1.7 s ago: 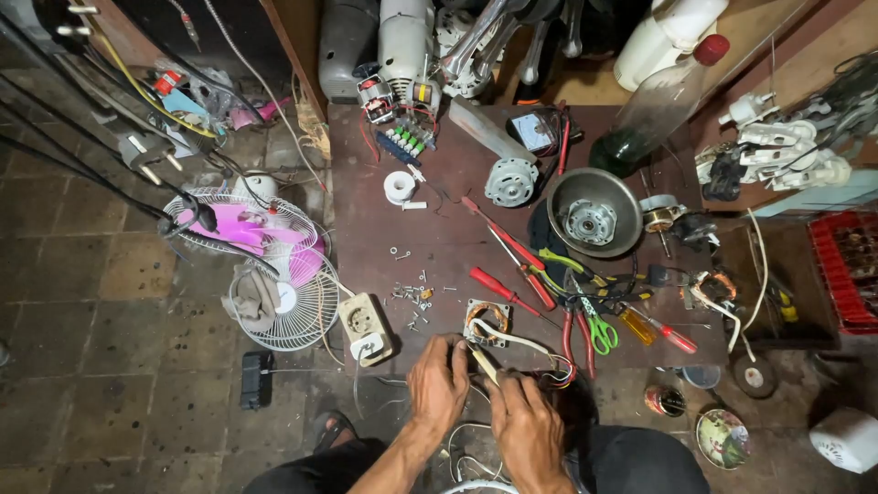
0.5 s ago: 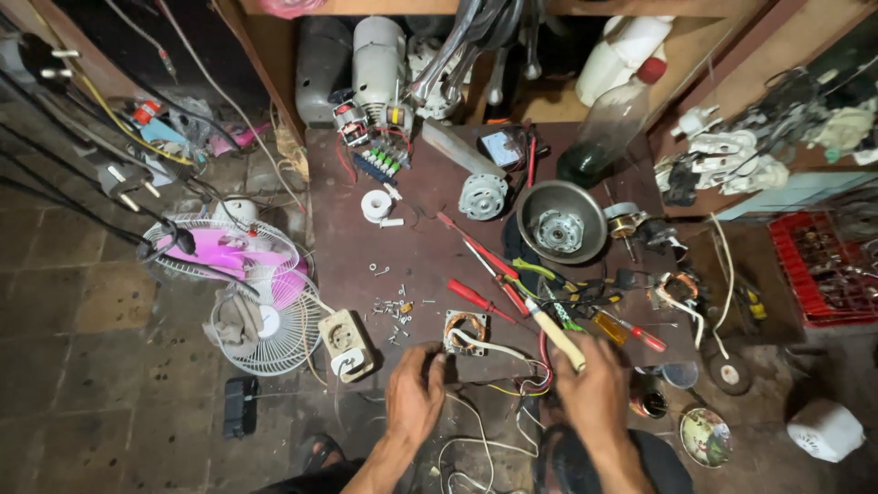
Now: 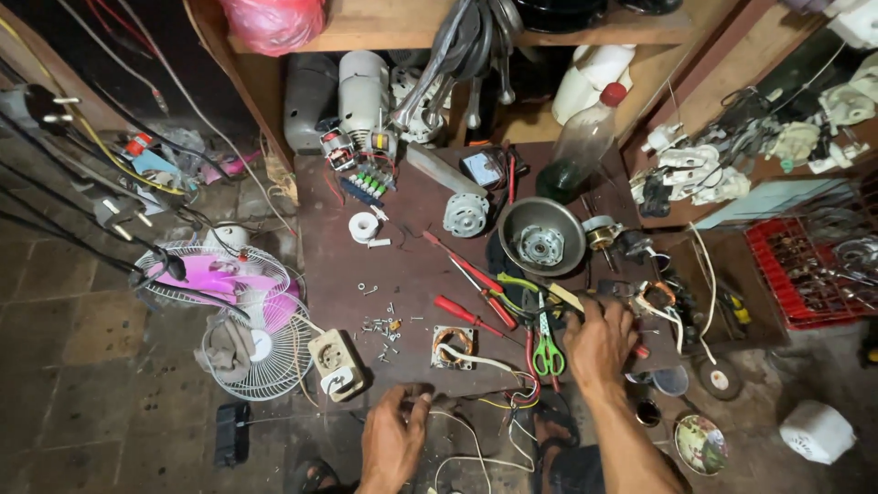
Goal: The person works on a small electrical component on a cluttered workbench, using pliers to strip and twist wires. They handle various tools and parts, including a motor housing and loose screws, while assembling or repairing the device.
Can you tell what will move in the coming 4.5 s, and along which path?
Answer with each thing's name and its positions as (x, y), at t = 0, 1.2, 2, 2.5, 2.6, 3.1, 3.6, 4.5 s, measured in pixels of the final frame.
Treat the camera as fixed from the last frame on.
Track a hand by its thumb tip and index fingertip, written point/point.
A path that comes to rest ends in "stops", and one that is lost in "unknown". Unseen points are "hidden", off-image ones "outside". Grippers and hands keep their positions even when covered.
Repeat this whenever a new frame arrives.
yellow and black pliers: hidden (578, 303) (526, 401) (483, 414) (470, 414) (450, 401) (455, 402) (446, 407)
thin white cord with wire ends: (471, 431) (462, 427) (454, 435) (455, 425) (445, 416) (436, 408) (440, 409) (427, 450)
left hand: (424, 395)/(423, 395) (424, 370)/(425, 373) (501, 444)/(492, 415) (424, 383)/(437, 407) (415, 370)/(430, 387) (429, 371)/(432, 377) stops
right hand: (568, 320)/(583, 302) (578, 312)/(586, 295) (511, 384)/(519, 385) (471, 431)/(465, 410) (466, 436)/(456, 433) (456, 429)/(445, 433) (464, 427)/(454, 415) (443, 427)/(437, 421)

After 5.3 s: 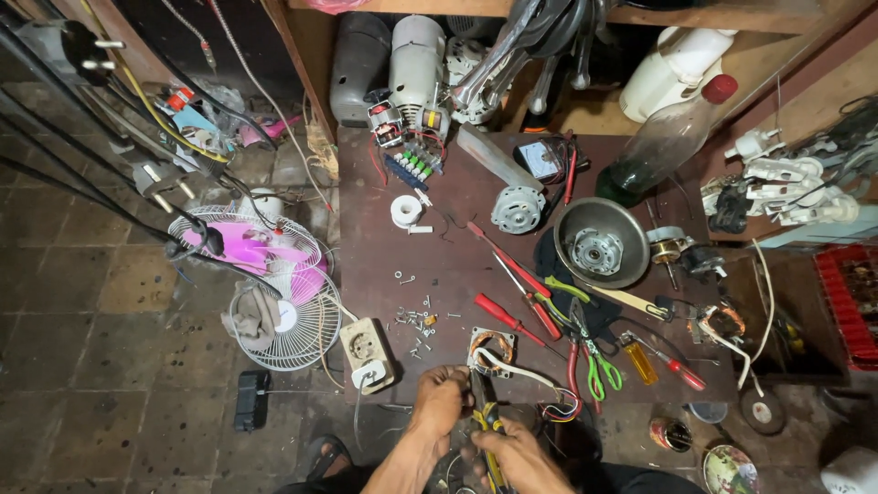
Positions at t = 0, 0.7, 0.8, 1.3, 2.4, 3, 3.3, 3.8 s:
cream-handled utility knife: (626, 299) (626, 299) (626, 299) (622, 295) (520, 398) (491, 397) stops
yellow and black pliers: (487, 424) (660, 353) (648, 342) (652, 359) stops
thin white cord with wire ends: (456, 462) (497, 429) (502, 432) (493, 427) (485, 426) (482, 426) (482, 424) (480, 417)
right hand: (473, 435)/(473, 436) (635, 363)/(649, 343) (632, 356)/(647, 327) (635, 311)/(627, 301) (524, 415)/(523, 388) (497, 416)/(492, 398) (493, 420)/(491, 386) (494, 425)/(490, 384)

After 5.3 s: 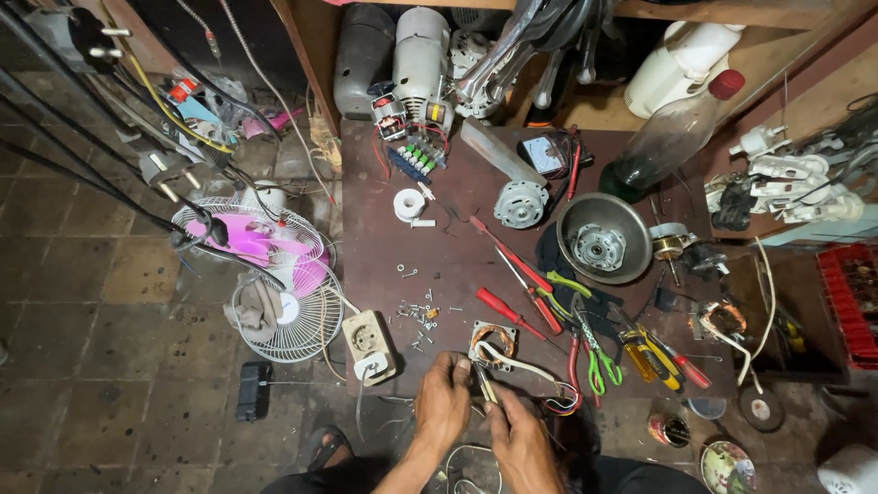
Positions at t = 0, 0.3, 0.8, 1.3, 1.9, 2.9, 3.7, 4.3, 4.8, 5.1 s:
cream-handled utility knife: (488, 390) (489, 390) (488, 390) (490, 391) (489, 387) (492, 388) (486, 395) (499, 428) (498, 430) (486, 428)
thin white cord with wire ends: (479, 412) (479, 410) (479, 410) (479, 410) (486, 417) (486, 417) (484, 419) (474, 411) (471, 410) (459, 445)
right hand: (492, 409)/(484, 384) (492, 406)/(485, 383) (492, 407)/(485, 384) (493, 409)/(485, 383) (501, 414)/(494, 383) (495, 404)/(497, 379) (487, 397)/(478, 370) (488, 394)/(478, 367) stops

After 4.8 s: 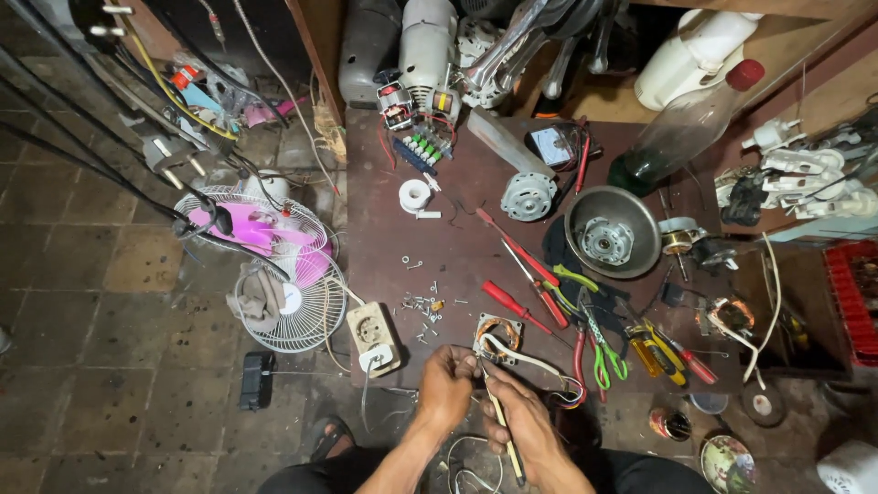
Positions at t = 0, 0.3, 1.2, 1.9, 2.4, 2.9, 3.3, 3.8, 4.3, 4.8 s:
cream-handled utility knife: (503, 423) (491, 420) (495, 419) (488, 412) (479, 400) (477, 418) (486, 415) stops
thin white cord with wire ends: (476, 402) (464, 437) (465, 438) (455, 445) (453, 448) (454, 445) (454, 446) (453, 445) (459, 470) (459, 470)

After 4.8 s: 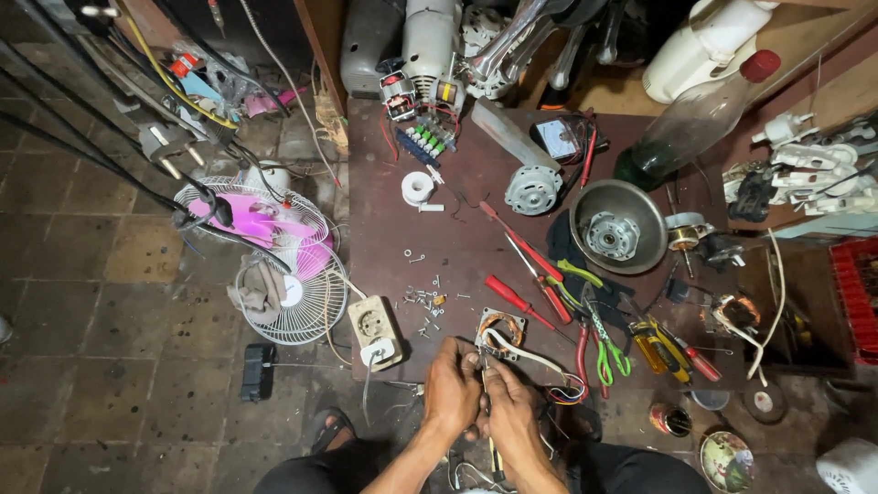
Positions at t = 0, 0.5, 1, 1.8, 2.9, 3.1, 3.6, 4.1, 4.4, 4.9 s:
cream-handled utility knife: (488, 412) (493, 380) (498, 377) (488, 375) (481, 376) (482, 377) stops
thin white cord with wire ends: (461, 465) (471, 430) (475, 428) (467, 431) stops
left hand: (471, 359)/(477, 361) (477, 360)/(479, 352) (452, 373)/(474, 355) (468, 346)/(473, 357) (470, 342)/(475, 360) stops
right hand: (490, 372)/(480, 353) (493, 380)/(483, 360) (499, 381)/(493, 361) (490, 380)/(481, 363) (480, 381)/(480, 354) (483, 381)/(484, 357) (486, 379)/(482, 361) (486, 380)/(485, 358) (488, 381)/(483, 362) (491, 386)/(484, 372)

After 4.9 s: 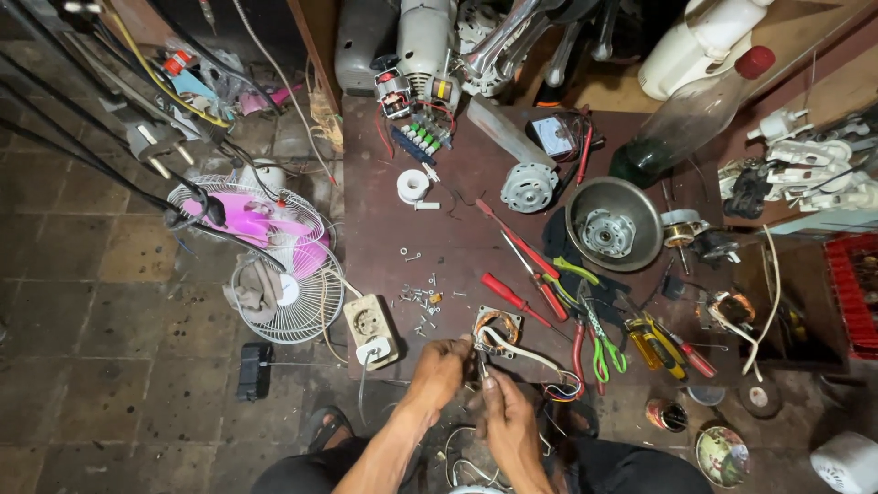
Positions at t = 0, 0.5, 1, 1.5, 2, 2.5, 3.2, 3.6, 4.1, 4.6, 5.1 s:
left hand: (467, 335)/(473, 359) (475, 352)/(479, 355) (469, 351)/(472, 355) stops

